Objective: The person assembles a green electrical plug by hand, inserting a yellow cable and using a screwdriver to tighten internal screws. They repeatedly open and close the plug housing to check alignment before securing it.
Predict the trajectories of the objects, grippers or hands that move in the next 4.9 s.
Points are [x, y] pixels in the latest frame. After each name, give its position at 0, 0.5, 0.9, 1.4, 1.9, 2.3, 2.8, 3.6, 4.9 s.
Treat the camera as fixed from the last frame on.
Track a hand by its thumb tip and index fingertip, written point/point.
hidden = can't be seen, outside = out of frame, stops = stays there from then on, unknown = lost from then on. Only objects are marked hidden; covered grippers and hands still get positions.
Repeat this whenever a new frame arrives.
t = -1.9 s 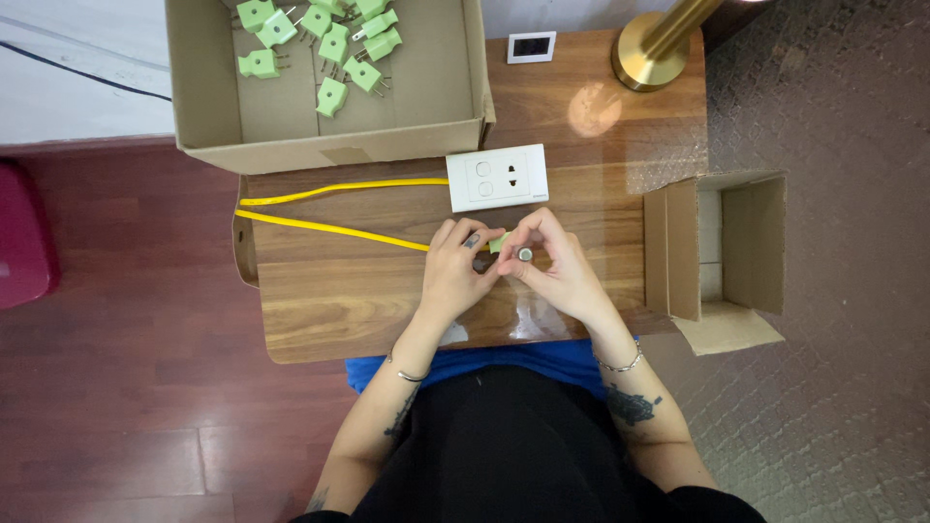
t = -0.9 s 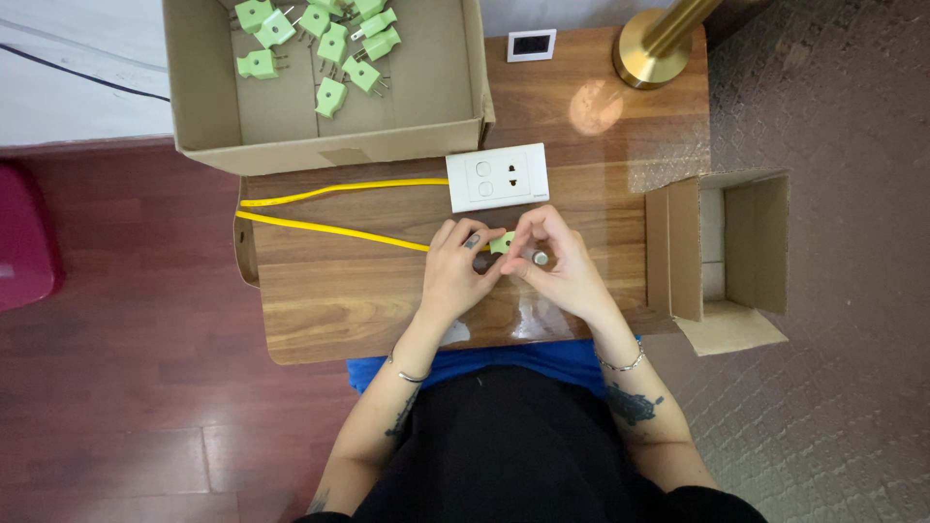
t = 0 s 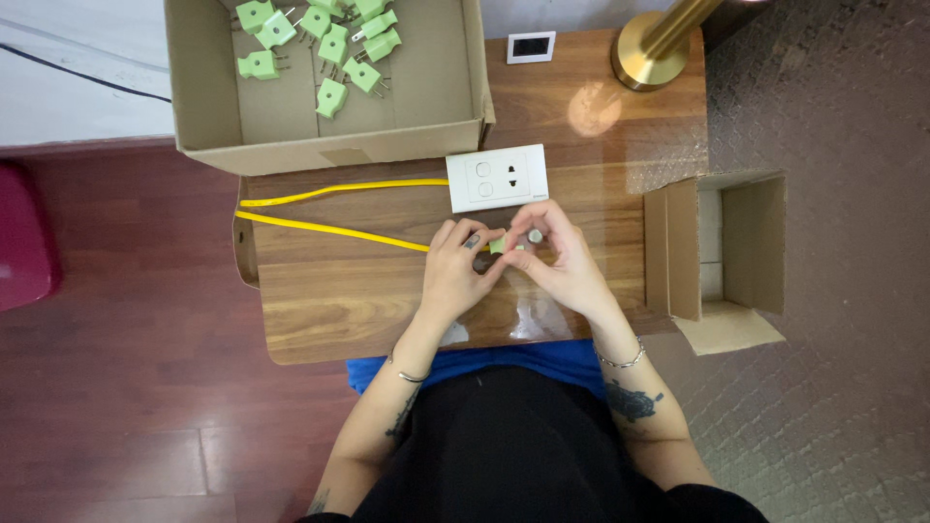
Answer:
right hand: [502, 255]/[510, 224] [515, 245]/[508, 236] [516, 250]/[507, 212] [512, 247]/[508, 238] [513, 253]/[514, 229] [524, 239]/[508, 231] [505, 259]/[517, 235] [509, 248]/[503, 221] [512, 244]/[516, 230]

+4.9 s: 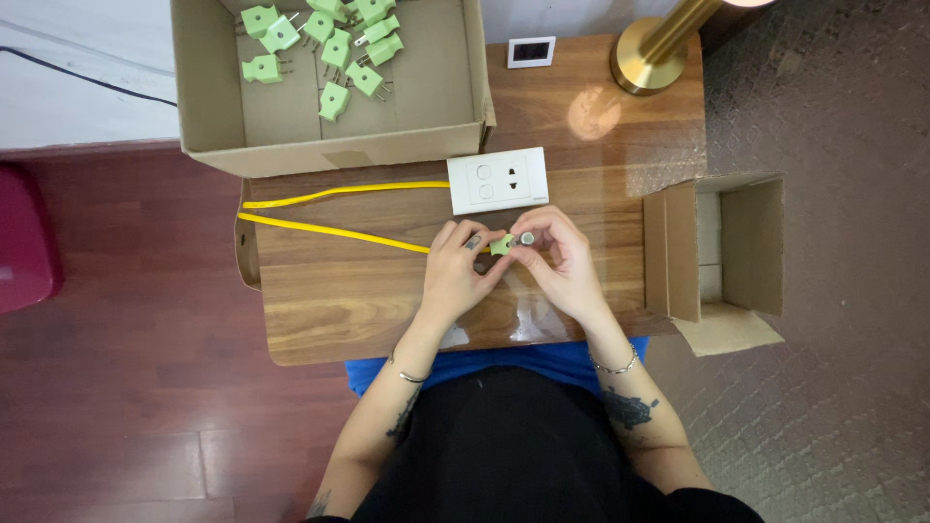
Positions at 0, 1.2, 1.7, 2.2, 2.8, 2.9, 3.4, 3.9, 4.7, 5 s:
clear-handled tester screwdriver: [526, 238] [586, 192] stops
green plug cover half: [503, 244] [510, 244] [510, 244] [511, 245] [508, 261] [508, 261] [509, 259] [508, 258] [518, 246] [524, 233]
metal plug prong: hidden [530, 235] [530, 237] [530, 238] [530, 251] stops
metal plug prong: hidden [530, 245] [532, 247] [531, 247] [530, 260] stops
left hand: [509, 255]/[502, 238] [511, 254]/[503, 236] [510, 256]/[504, 236] [506, 259]/[507, 236] [504, 275]/[503, 251] [505, 274]/[504, 250] [491, 270]/[492, 250] [482, 266]/[487, 262] stops
right hand: [512, 245]/[516, 231] [589, 216]/[590, 212] [549, 237]/[542, 233] [540, 233]/[532, 228] [526, 253]/[524, 240] [517, 264]/[518, 244] [515, 270]/[514, 248] [514, 270]/[513, 247] [520, 259]/[521, 235] [529, 244]/[528, 223]

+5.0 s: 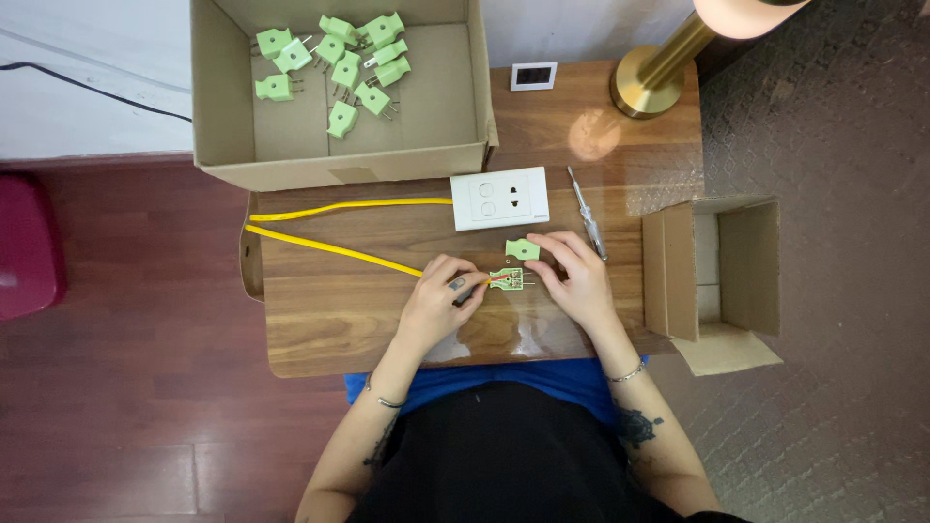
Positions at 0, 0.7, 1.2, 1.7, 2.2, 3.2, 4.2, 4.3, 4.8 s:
right hand: [528, 261]/[528, 240] [531, 258]/[518, 252] [532, 256]/[523, 248] [538, 255]/[531, 248] [535, 266]/[531, 263] [543, 264]/[540, 264] [526, 284]/[527, 281] stops

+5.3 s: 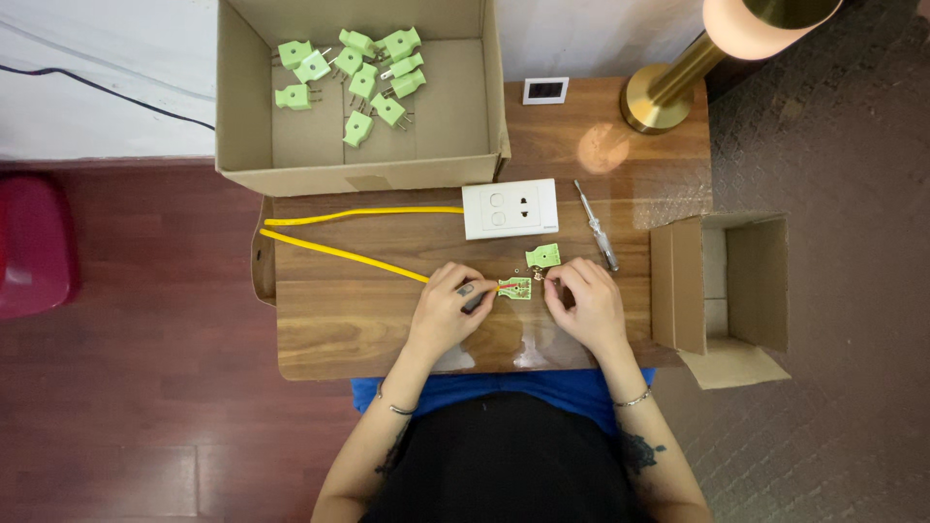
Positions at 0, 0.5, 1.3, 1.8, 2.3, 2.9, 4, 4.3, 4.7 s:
left hand: [490, 292]/[494, 288] [481, 297]/[490, 293] [483, 267]/[492, 265] [497, 256]/[506, 251] [484, 258]/[494, 252] [517, 296]/[517, 273] stops
right hand: [548, 282]/[549, 283] [531, 297]/[533, 277] [529, 300]/[530, 279] [529, 299]/[530, 278] [531, 299]/[531, 279] [540, 288]/[539, 273] [539, 288]/[538, 286] stops

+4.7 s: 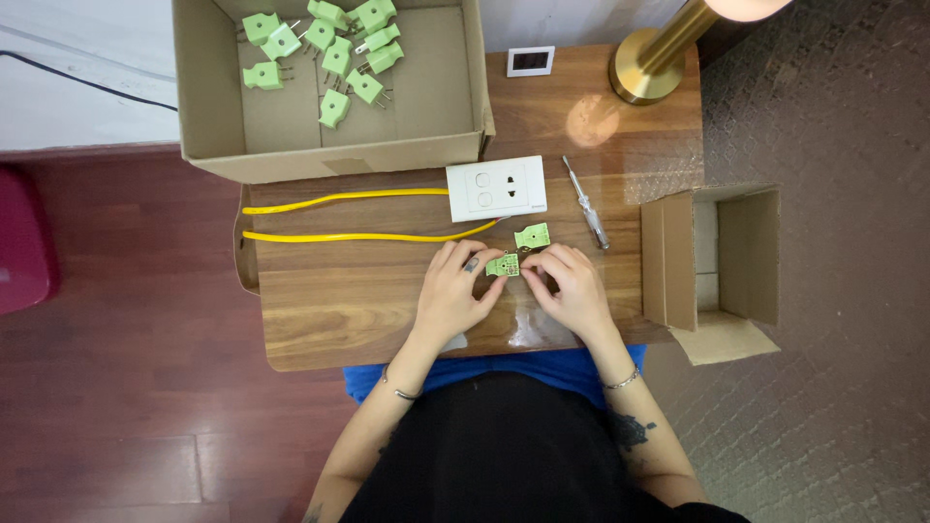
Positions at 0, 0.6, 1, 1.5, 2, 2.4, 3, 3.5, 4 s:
right hand: [526, 271]/[524, 267] [547, 253]/[549, 252] [541, 257]/[541, 254] [534, 256]/[534, 258] [527, 258]/[529, 259] [527, 257]/[528, 258] [540, 246]/[534, 233] [543, 250]/[544, 235] [545, 248]/[547, 223]

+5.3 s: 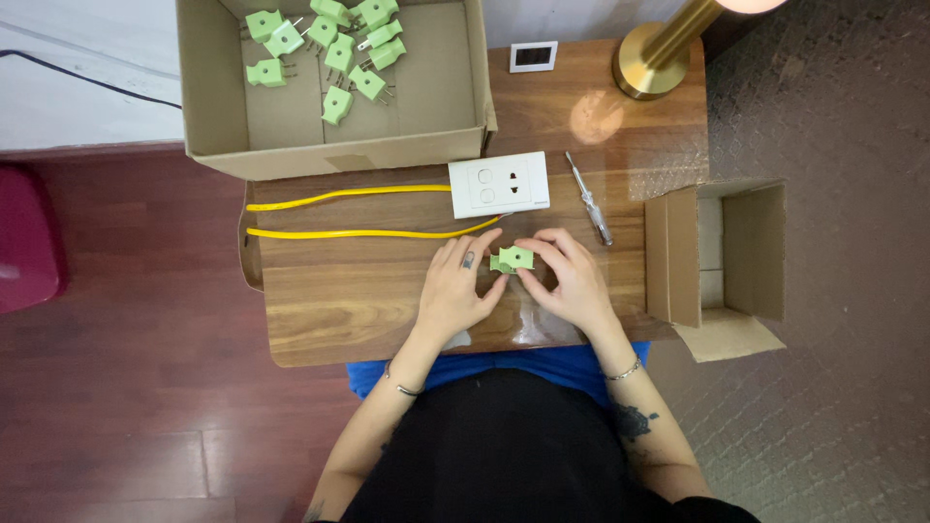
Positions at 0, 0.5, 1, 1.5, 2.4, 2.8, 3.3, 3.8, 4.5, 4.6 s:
tiny metal nut: hidden hidden hidden [509, 248] [495, 253] [489, 254] stops
left hand: [503, 277]/[501, 233] [504, 280]/[503, 238] [505, 276]/[503, 252] [505, 272]/[504, 261] [501, 268]/[507, 256] [476, 267]/[487, 257] [482, 260]/[483, 258] stops
right hand: [519, 271]/[518, 244] [513, 274]/[510, 249] [513, 275]/[508, 255] [519, 272]/[518, 258] stops

